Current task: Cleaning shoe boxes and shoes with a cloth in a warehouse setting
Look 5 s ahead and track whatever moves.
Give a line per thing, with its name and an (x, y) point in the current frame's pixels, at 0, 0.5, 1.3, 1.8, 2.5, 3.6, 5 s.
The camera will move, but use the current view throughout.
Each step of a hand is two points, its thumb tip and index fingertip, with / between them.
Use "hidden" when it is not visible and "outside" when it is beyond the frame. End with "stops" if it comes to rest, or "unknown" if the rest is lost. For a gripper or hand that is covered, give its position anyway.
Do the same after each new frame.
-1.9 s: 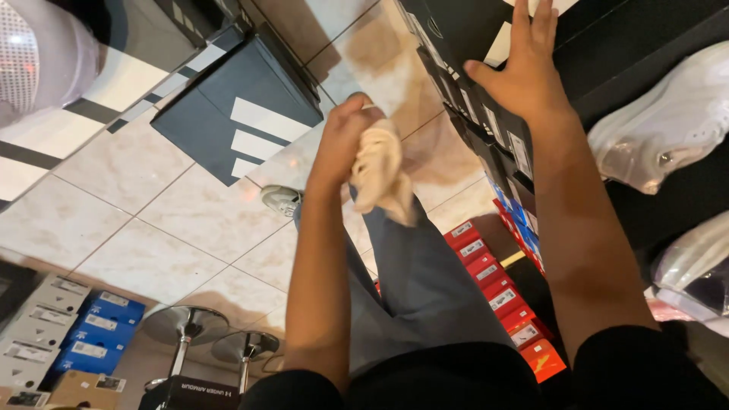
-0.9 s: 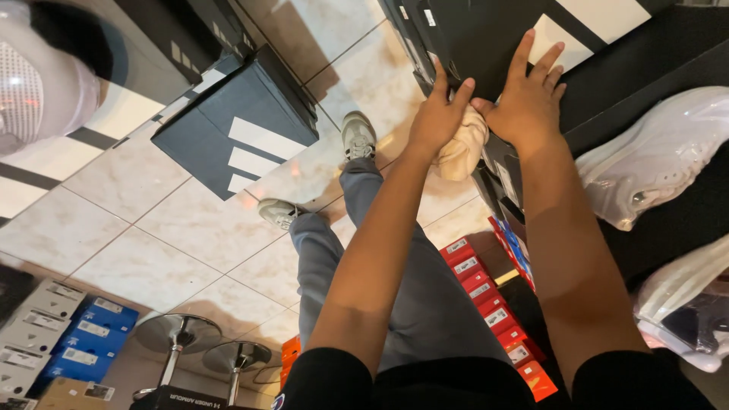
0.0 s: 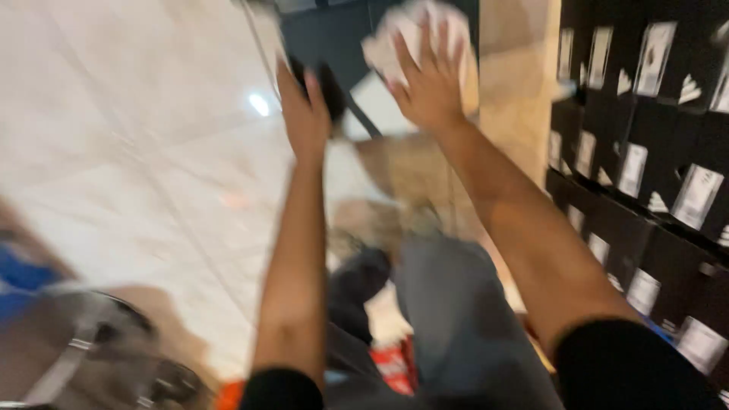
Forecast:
beige cleaning cloth: (419, 48) (373, 26) outside (351, 25) (439, 62) (457, 39) (356, 175)
black Adidas shoe box: (376, 71) (390, 51) (390, 66) (388, 72) (387, 78) (383, 74) (384, 48)
left hand: (310, 82)/(280, 64) (306, 80)/(284, 51) (308, 94)/(286, 70) (310, 98)/(287, 72) (311, 96)/(289, 67) (310, 95)/(290, 67) (307, 91)/(282, 66)
right hand: (389, 80)/(402, 29) (344, 59)/(337, 24) (357, 12)/outside (299, 26)/(310, 12) (401, 98)/(392, 81) (440, 50)/(474, 3) (354, 162)/(346, 153)

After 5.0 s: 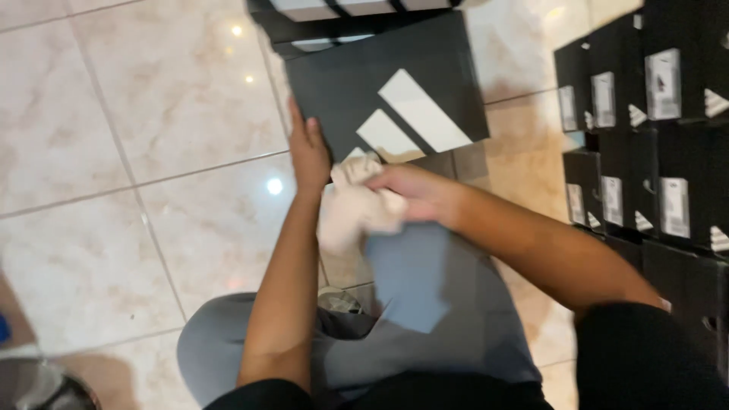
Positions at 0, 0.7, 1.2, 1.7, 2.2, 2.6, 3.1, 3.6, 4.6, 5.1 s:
beige cleaning cloth: (357, 205) (316, 121) (354, 195) (394, 59) (299, 99) (298, 178) (312, 136) outside outside (334, 19)
black Adidas shoe box: (387, 91) (391, 111) (396, 121) (416, 114) (415, 117) (400, 135) (403, 118) (387, 69) (382, 60) (383, 57)
left hand: (310, 118)/(287, 95) (320, 154)/(312, 133) (341, 180)/(313, 181) (424, 35)/(398, 53) (301, 104)/(286, 85) (320, 162)/(313, 175) (267, 111)/(248, 90) (382, 8)/outside (406, 12)/outside (329, 64)/(336, 43)
right hand: (354, 187)/(347, 184) (412, 100)/(428, 49) (412, 130)/(427, 83) (416, 130)/(428, 84) (415, 130)/(427, 83) (441, 106)/(447, 60) (575, 17)/(541, 6) (456, 52)/(473, 20) (466, 44)/(461, 45) (464, 40)/(463, 40)

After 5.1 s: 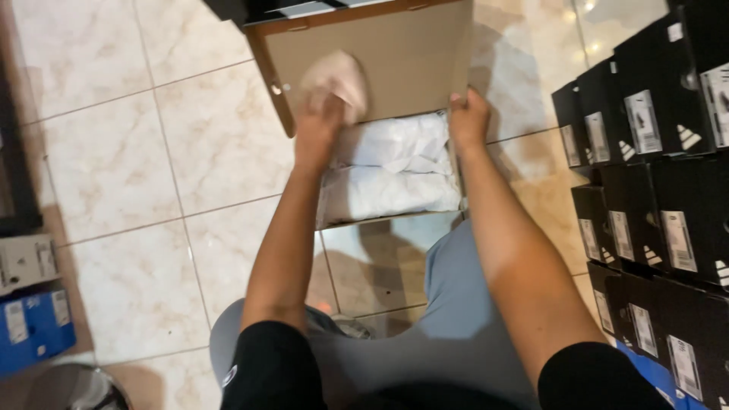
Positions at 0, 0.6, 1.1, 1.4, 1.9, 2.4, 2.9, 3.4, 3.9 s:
beige cleaning cloth: (335, 87) (304, 236) (309, 253) (288, 378) outside outside outside (654, 76) (419, 120)
black Adidas shoe box: (376, 114) (374, 177) (368, 174) (353, 237) hidden outside outside hidden hidden
black Adidas shoe box: hidden (384, 134) (384, 134) (384, 134) (384, 134) (384, 134) (384, 134) (384, 134) (374, 150)
left hand: (333, 120)/(337, 104) (322, 192)/(305, 182) (318, 213)/(317, 198) (292, 312)/(285, 277) outside outside outside (541, 81)/(536, 82) (337, 170)/(322, 169)
right hand: (453, 95)/(452, 95) (429, 146)/(458, 112) (429, 158)/(446, 142) (443, 208)/(474, 172) unknown

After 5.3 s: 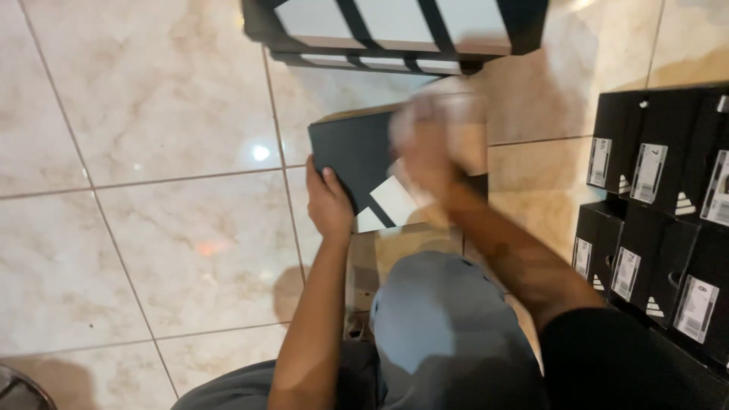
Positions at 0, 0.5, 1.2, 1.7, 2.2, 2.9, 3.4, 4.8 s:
beige cleaning cloth: (447, 123) (455, 115) (470, 176) (498, 182) (358, 148) (351, 221) (360, 210) (357, 111)
black Adidas shoe box: (393, 169) (392, 172) (403, 161) (404, 165) (412, 168) (394, 173) (381, 156) (358, 157)
left hand: (325, 171)/(309, 158) (326, 170)/(313, 156) (331, 171)/(320, 156) (330, 170)/(318, 154) (372, 162)/(352, 134) (313, 224)/(346, 215) (319, 197)/(333, 176) (391, 136)/(380, 128)
right hand: (423, 127)/(412, 127) (405, 146)/(399, 114) (481, 129)/(495, 110) (475, 189)/(501, 160) (442, 148)/(452, 116) (419, 172)/(440, 135) (409, 186)/(430, 143) (447, 178)/(445, 153)

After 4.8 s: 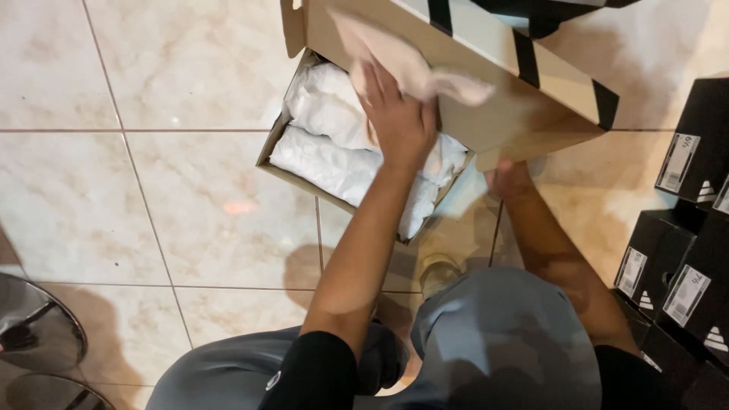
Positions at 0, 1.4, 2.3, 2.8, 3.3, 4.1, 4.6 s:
beige cleaning cloth: (399, 66) (360, 36) (265, 183) (291, 199) outside hidden hidden
black Adidas shoe box: (393, 125) (390, 125) (403, 162) (412, 160) outside hidden hidden
left hand: (433, 99)/(421, 89) (378, 55)/(362, 15) (275, 144)/(279, 138) (338, 180)/(327, 168) outside/(282, 404) unknown
right hand: (487, 159)/(489, 131) (515, 129)/(475, 92) (480, 189)/(501, 128) (458, 189)/(476, 159) outside unknown

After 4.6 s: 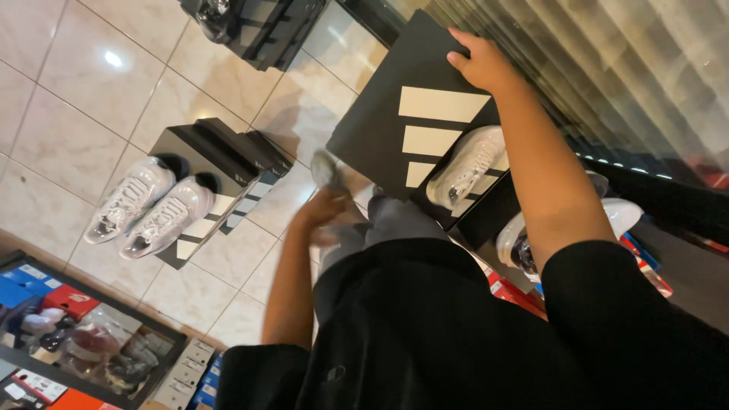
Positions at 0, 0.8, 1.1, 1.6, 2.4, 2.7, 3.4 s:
beige cleaning cloth: (336, 216) (305, 155) (285, 139) (475, 268) outside outside outside
black Adidas shoe box: (412, 112) (422, 120) (410, 113) (406, 75) stops
left hand: (348, 197)/(348, 191) (352, 152)/(345, 126) (324, 149)/(312, 136) (469, 275)/(481, 263) outside outside outside
right hand: (450, 54)/(451, 26) (415, 160)/(410, 161) (403, 175)/(428, 165) (453, 263)/(462, 248) outside outside outside

